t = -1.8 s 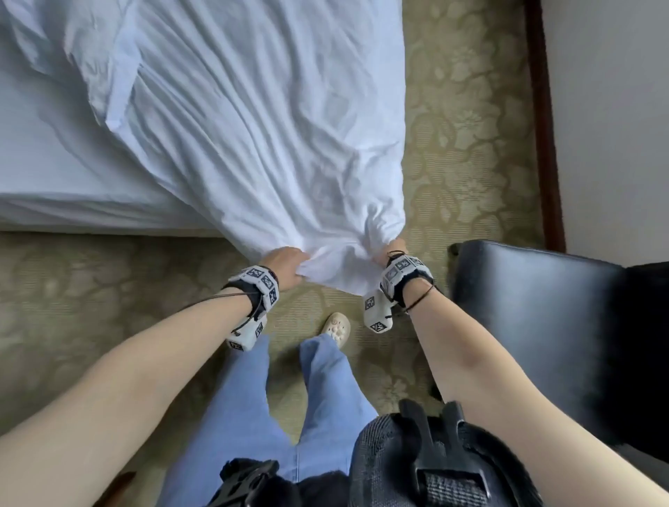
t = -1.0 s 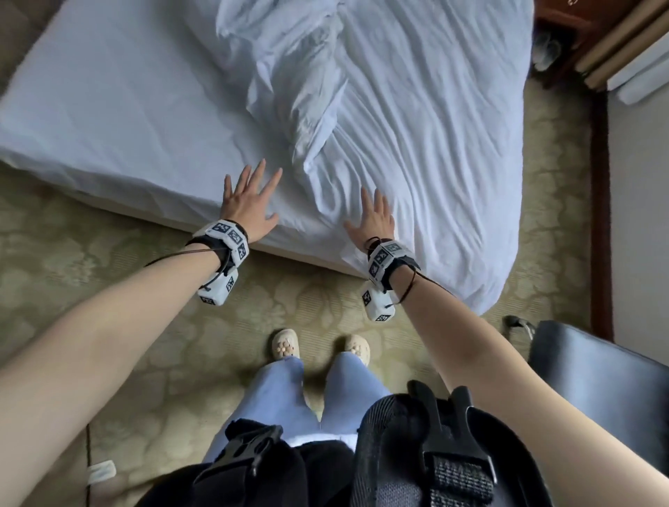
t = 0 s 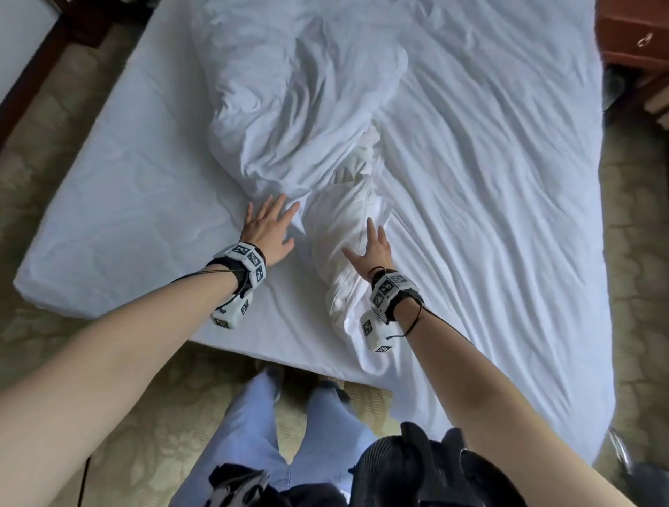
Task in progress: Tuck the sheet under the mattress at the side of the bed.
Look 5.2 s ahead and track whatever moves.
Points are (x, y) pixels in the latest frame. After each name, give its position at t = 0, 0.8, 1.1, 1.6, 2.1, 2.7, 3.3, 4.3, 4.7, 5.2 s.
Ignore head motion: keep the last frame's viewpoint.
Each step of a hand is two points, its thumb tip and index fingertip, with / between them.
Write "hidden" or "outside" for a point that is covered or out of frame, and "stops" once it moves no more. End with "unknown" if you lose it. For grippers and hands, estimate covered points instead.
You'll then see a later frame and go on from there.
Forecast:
white duvet: (439, 167) (416, 193) (409, 189) (410, 193) (406, 178) (417, 176) (426, 206) (384, 184) (341, 190) (314, 226)
left hand: (292, 237)/(296, 199) (281, 207)/(290, 207) (250, 219)/(255, 216) (297, 231)/(292, 215) (320, 192)/(319, 189) (366, 175)/(378, 176) (365, 198)/(375, 202) (193, 164)/(205, 155) (113, 224)/(125, 216) (79, 311)/(89, 303)
right hand: (344, 247)/(371, 218) (347, 229)/(367, 196) (345, 222)/(336, 210) (349, 234)/(340, 222) (320, 231)/(327, 214) (336, 232)/(335, 245) (361, 273)/(362, 287) (267, 224)/(268, 227) (203, 279)/(205, 271) (185, 357)/(182, 338)

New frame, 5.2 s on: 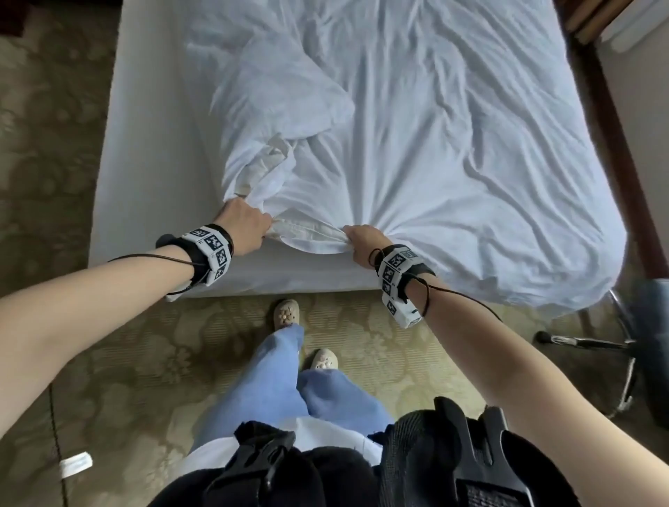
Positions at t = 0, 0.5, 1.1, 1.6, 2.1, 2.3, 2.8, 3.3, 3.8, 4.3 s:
white duvet: (408, 131) (413, 182) (393, 200) (390, 154) (390, 154) (380, 144) (384, 126) (326, 122) (203, 133) (202, 148)
left hand: (259, 227)/(258, 224) (263, 296)/(262, 293) (260, 324)/(264, 311) (249, 233)/(269, 207) (277, 165)/(293, 144) (271, 141)/(283, 123) (288, 97)/(286, 77) (126, 100)/(113, 87) outside outside/(9, 218)
right hand: (361, 244)/(343, 237) (363, 304)/(345, 295) (344, 323)/(339, 307) (310, 261)/(324, 240) (297, 205)/(313, 212) (280, 186)/(292, 187) (266, 171)/(256, 161) (189, 198)/(214, 174) (95, 232)/(108, 217) (107, 250)/(112, 244)

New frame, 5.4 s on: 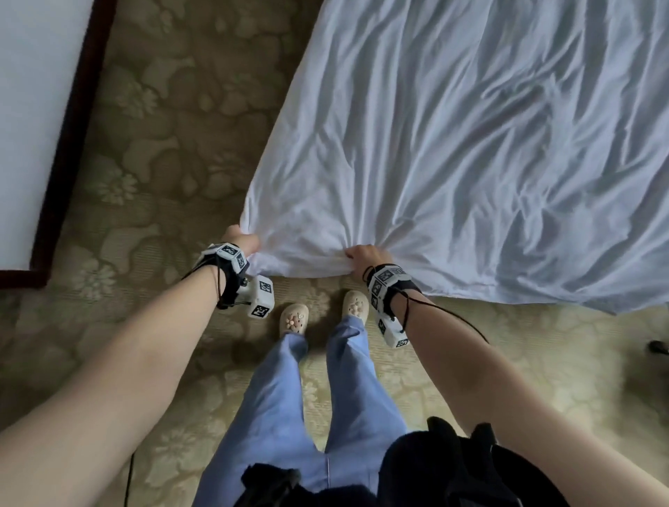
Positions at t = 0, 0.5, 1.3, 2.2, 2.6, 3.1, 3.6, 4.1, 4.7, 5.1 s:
white duvet: (470, 152) (490, 139) (490, 139) (490, 139) (490, 139) (490, 139) outside outside outside outside
left hand: (255, 247)/(243, 238) (289, 239)/(289, 242) (529, 265)/(524, 247) outside outside outside outside outside outside outside
right hand: (352, 265)/(345, 258) (389, 282)/(385, 278) (580, 358)/(599, 347) outside outside outside outside outside outside outside

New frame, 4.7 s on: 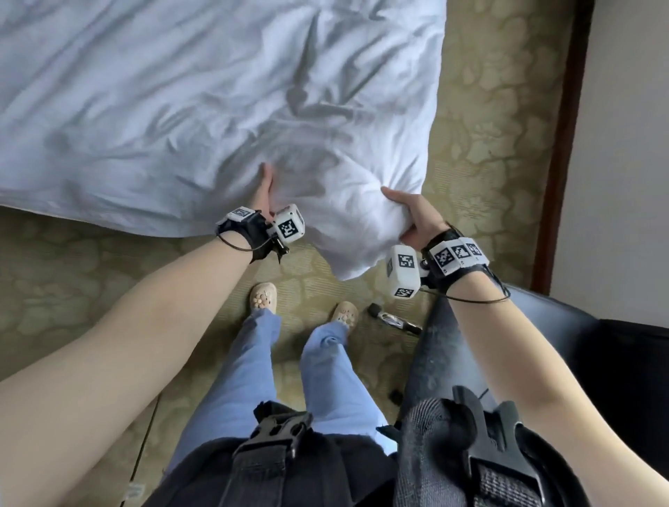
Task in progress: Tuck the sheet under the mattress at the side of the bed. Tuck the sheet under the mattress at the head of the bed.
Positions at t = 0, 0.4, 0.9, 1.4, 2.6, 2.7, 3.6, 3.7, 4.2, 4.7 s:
white duvet: (240, 115) (251, 107) (294, 132) (260, 125) outside stops
left hand: (273, 165)/(296, 202) (289, 186)/(308, 206) (359, 243)/(346, 257) (309, 254)/(312, 257) outside outside outside outside outside outside
right hand: (378, 194)/(370, 207) (405, 194)/(414, 192) (454, 241)/(461, 236) (384, 259)/(390, 253) outside outside outside outside outside outside

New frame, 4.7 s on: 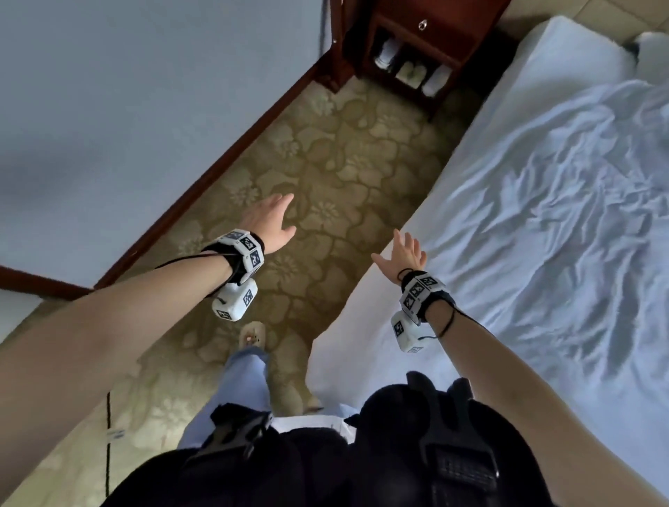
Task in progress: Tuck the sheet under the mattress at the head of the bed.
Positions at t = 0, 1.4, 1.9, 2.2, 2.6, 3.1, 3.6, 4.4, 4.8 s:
white duvet: (554, 267) (554, 267) (554, 267) (554, 267) (554, 267) (652, 130) (664, 105) outside outside
left hand: (294, 224)/(290, 192) (473, 20)/(488, 5) (548, 5)/outside outside (615, 23)/(634, 23) (610, 49)/(624, 56) (633, 64)/(627, 73) outside outside
right hand: (374, 254)/(397, 230) (507, 78)/(531, 80) (561, 62)/(583, 71) (597, 56)/(615, 69) (594, 66)/(616, 86) (580, 88)/(603, 108) (611, 82)/(611, 91) (651, 17)/(644, 29) (612, 29)/(618, 38)

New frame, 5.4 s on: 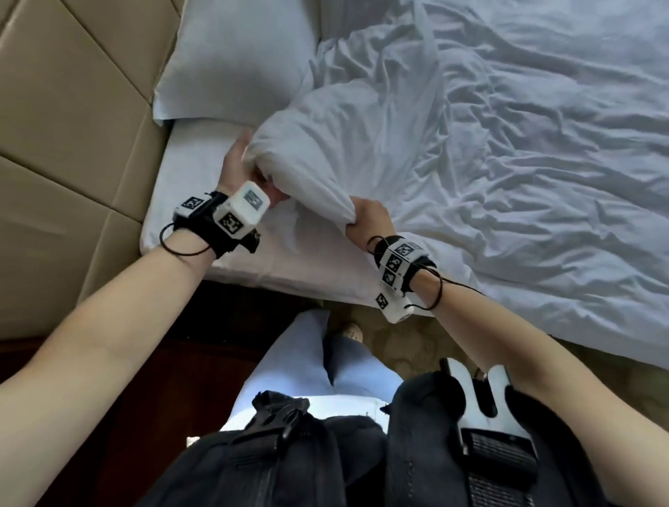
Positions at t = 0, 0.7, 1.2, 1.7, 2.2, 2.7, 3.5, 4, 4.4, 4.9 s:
white duvet: (491, 162) (414, 167) (393, 137) (401, 118) (442, 117) (401, 53) (333, 32) (202, 50) (195, 93) (221, 128)
left hand: (257, 126)/(285, 138) (189, 215)/(199, 212) (233, 214)/(224, 189) (224, 182)/(235, 174) (269, 158)/(258, 158) (232, 181)/(257, 159) (151, 230)/(147, 225) (43, 257)/(51, 255) (72, 269)/(62, 276) (139, 264)/(131, 245)
right hand: (350, 221)/(346, 217) (295, 279)/(293, 279) (254, 175)/(266, 175) (274, 182)/(279, 179) (320, 190)/(323, 193) (275, 80)/(302, 89) (213, 74)/(202, 57) (94, 86)/(92, 70) (99, 131)/(107, 114) (149, 185)/(135, 168)

